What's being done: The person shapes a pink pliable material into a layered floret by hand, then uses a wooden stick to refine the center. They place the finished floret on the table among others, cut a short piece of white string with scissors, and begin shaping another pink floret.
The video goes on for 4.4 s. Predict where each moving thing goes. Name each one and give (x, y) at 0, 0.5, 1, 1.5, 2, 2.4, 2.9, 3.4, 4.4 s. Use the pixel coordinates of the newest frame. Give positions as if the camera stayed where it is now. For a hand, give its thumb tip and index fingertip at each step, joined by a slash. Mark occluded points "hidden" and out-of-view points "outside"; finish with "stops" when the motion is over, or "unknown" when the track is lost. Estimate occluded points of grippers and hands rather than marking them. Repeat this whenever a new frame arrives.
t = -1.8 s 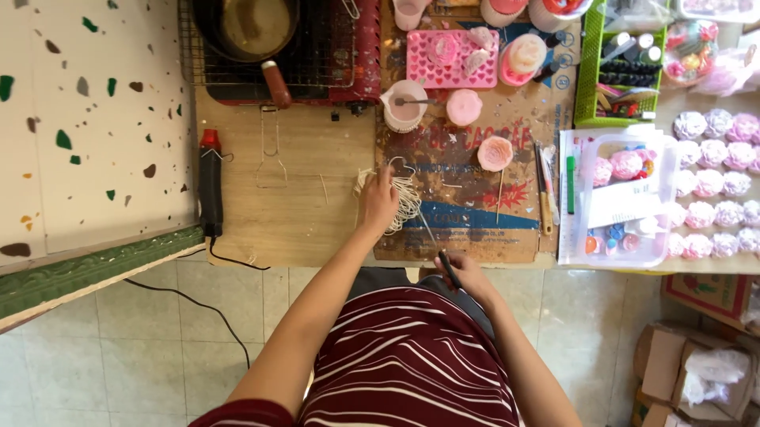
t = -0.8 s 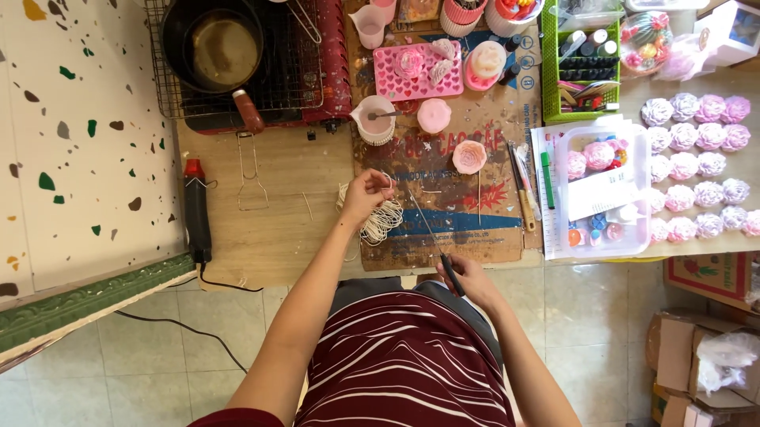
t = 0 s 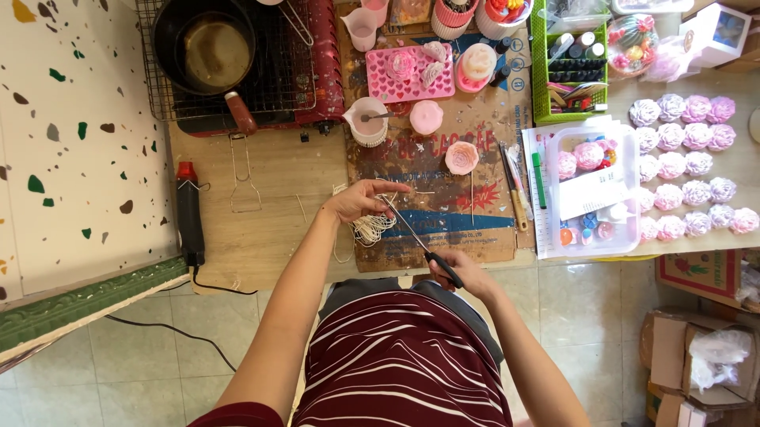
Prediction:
black-handled scissors: (425, 250) (423, 250) (450, 248) (441, 243) (378, 259) (351, 263) (269, 241) (252, 240) (261, 233)
bundle of white string: (369, 222) (369, 222) (369, 222) (364, 212) (330, 213) (236, 237) (212, 217) (217, 208) (217, 208)
thin wooden stick: (471, 199) (471, 199) (471, 199) (471, 199) (471, 199) (471, 199) (471, 199) (471, 199) (463, 179)
short piece of white string: hidden (381, 195) (410, 195) (412, 196) (412, 196) (412, 196) (412, 196) (412, 196) hidden
left hand: (387, 210)/(404, 188) (384, 210)/(403, 186) (401, 208)/(420, 182) (352, 209)/(345, 196) (354, 217)/(317, 218) (253, 244)/(228, 242) (235, 246)/(216, 234) (263, 242)/(240, 233) (440, 160)/(431, 157)
right hand: (428, 263)/(437, 275) (433, 260)/(433, 279) (454, 261)/(445, 274) (439, 256)/(447, 257) (384, 269)/(401, 269) (353, 271)/(368, 279) (275, 270)/(291, 255) (273, 278)/(273, 255) (452, 197)/(451, 195)

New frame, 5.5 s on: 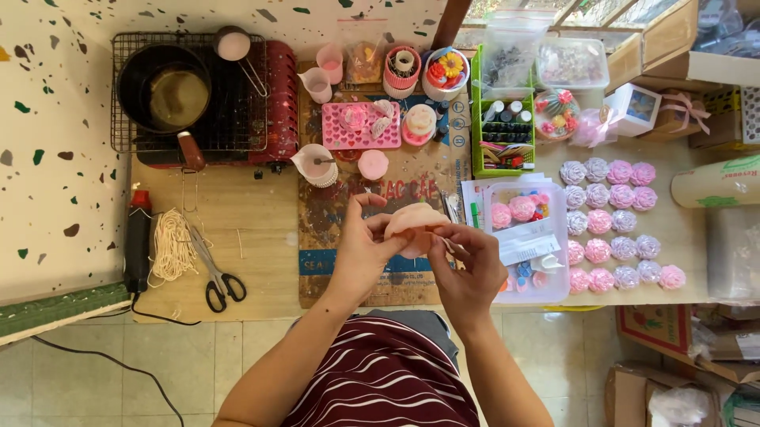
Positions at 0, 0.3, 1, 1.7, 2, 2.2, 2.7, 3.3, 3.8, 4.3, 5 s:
peach-pink flower-shaped silicone mold: (416, 225) (416, 233) (416, 240) (413, 241) (412, 242) (410, 242) (402, 241) (404, 229) (401, 217) (403, 163) (410, 168)
thin wooden stick: (452, 254) (450, 264) hidden hidden hidden hidden hidden hidden hidden (412, 235) (412, 235)
left hand: (408, 235)/(387, 202) (410, 243)/(386, 209) (414, 248)/(387, 216) (408, 240)/(383, 214) (410, 239)/(389, 217) (410, 244)/(390, 219) (404, 242)/(385, 218) (394, 225)/(396, 217) (395, 216)/(392, 208) (382, 203)/(381, 190) (359, 227)/(363, 221)
right hand: (433, 239)/(456, 231) (431, 244)/(452, 246) (421, 249)/(447, 240) (417, 243)/(435, 230) (420, 243)/(432, 223) (415, 244)/(424, 223) (414, 250)/(418, 223) (423, 227)/(420, 218) (406, 214)/(413, 207) (413, 170)/(413, 155) (357, 175)/(370, 137)

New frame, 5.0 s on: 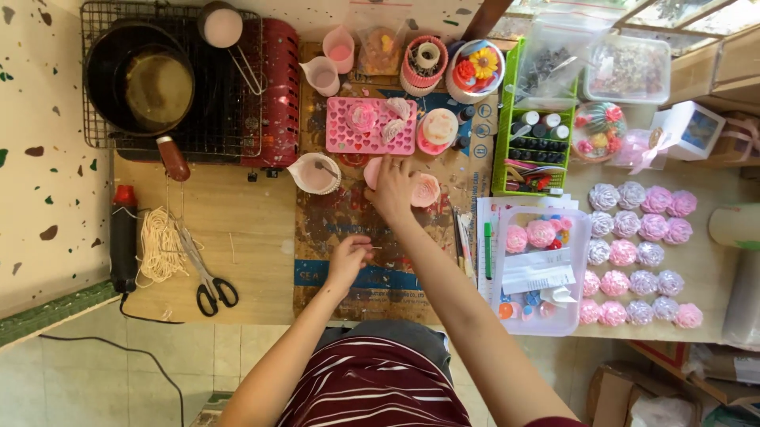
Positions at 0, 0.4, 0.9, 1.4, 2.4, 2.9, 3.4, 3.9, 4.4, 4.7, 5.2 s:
smooth round pink silicone mold: (379, 173) (376, 238) (369, 279) (371, 308) (370, 354) (375, 356) (377, 355) (379, 361) (381, 364) (384, 356) (368, 312)
thin wooden stick: (420, 260) (420, 260) (420, 260) (429, 249) outside outside outside outside outside outside hidden
left hand: (364, 248)/(370, 240) (365, 232)/(369, 218) (378, 293)/(372, 263) (368, 320)/(377, 298) (377, 388)/(370, 348) (382, 385)/(372, 353) (384, 388)/(378, 347) (386, 393)/(376, 353) (386, 398)/(380, 357) (389, 390)/(383, 348) (370, 328)/(372, 299)
right hand: (368, 192)/(388, 152) (361, 260)/(392, 220) (443, 261)/(443, 262) (427, 266)/(437, 258) (411, 408)/outside (395, 405)/outside outside (407, 423)/outside (417, 411)/outside (421, 399)/(433, 426) (430, 269)/(441, 268)

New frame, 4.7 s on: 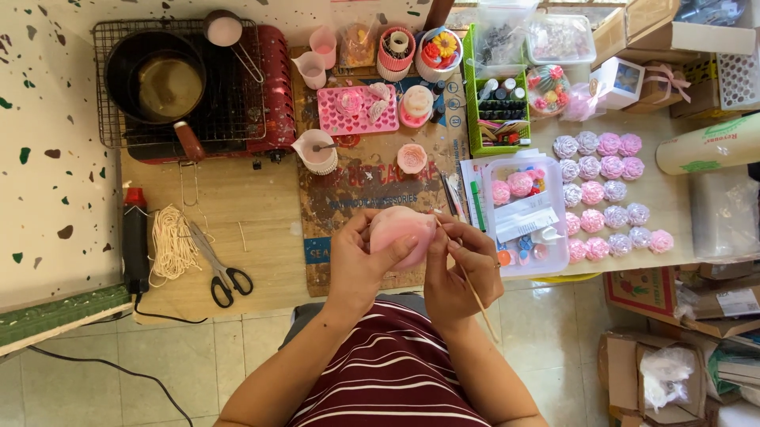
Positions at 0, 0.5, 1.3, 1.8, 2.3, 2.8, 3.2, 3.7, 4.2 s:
smooth round pink silicone mold: (401, 237) (380, 221) (387, 236) (390, 239) (389, 234) (388, 242) (382, 222) (380, 233) (380, 234)
left hand: (412, 241)/(400, 220) (385, 216)/(382, 205) (403, 241)/(403, 224) (396, 245)/(411, 219) (400, 242)/(403, 217) (391, 254)/(407, 228) (387, 237)/(397, 209) (388, 242)/(395, 221) (374, 237)/(395, 221)
right hand: (438, 231)/(453, 242) (424, 227)/(435, 225) (412, 243)/(427, 251) (423, 234)/(430, 250) (402, 250)/(430, 239) (414, 245)/(428, 262) (410, 239)/(411, 251) (399, 254)/(412, 260) (409, 250)/(416, 264)

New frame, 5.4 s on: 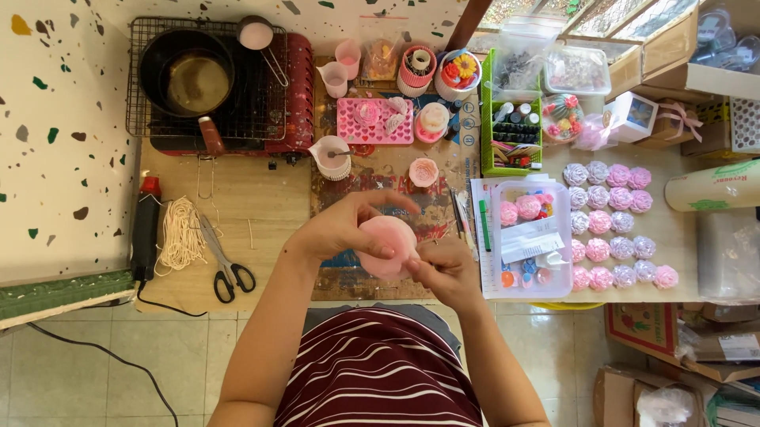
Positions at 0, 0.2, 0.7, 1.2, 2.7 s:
smooth round pink silicone mold: (387, 247) (386, 243) (384, 260) (383, 254) (391, 230)
left hand: (388, 262)/(411, 227) (397, 254)/(407, 221) (389, 272)/(410, 249) (387, 273)/(406, 245) (398, 238)/(403, 218)
right hand: (410, 266)/(425, 281) (397, 267)/(421, 261) (410, 273)/(426, 286) (397, 281)/(417, 279) (407, 250)/(423, 260)

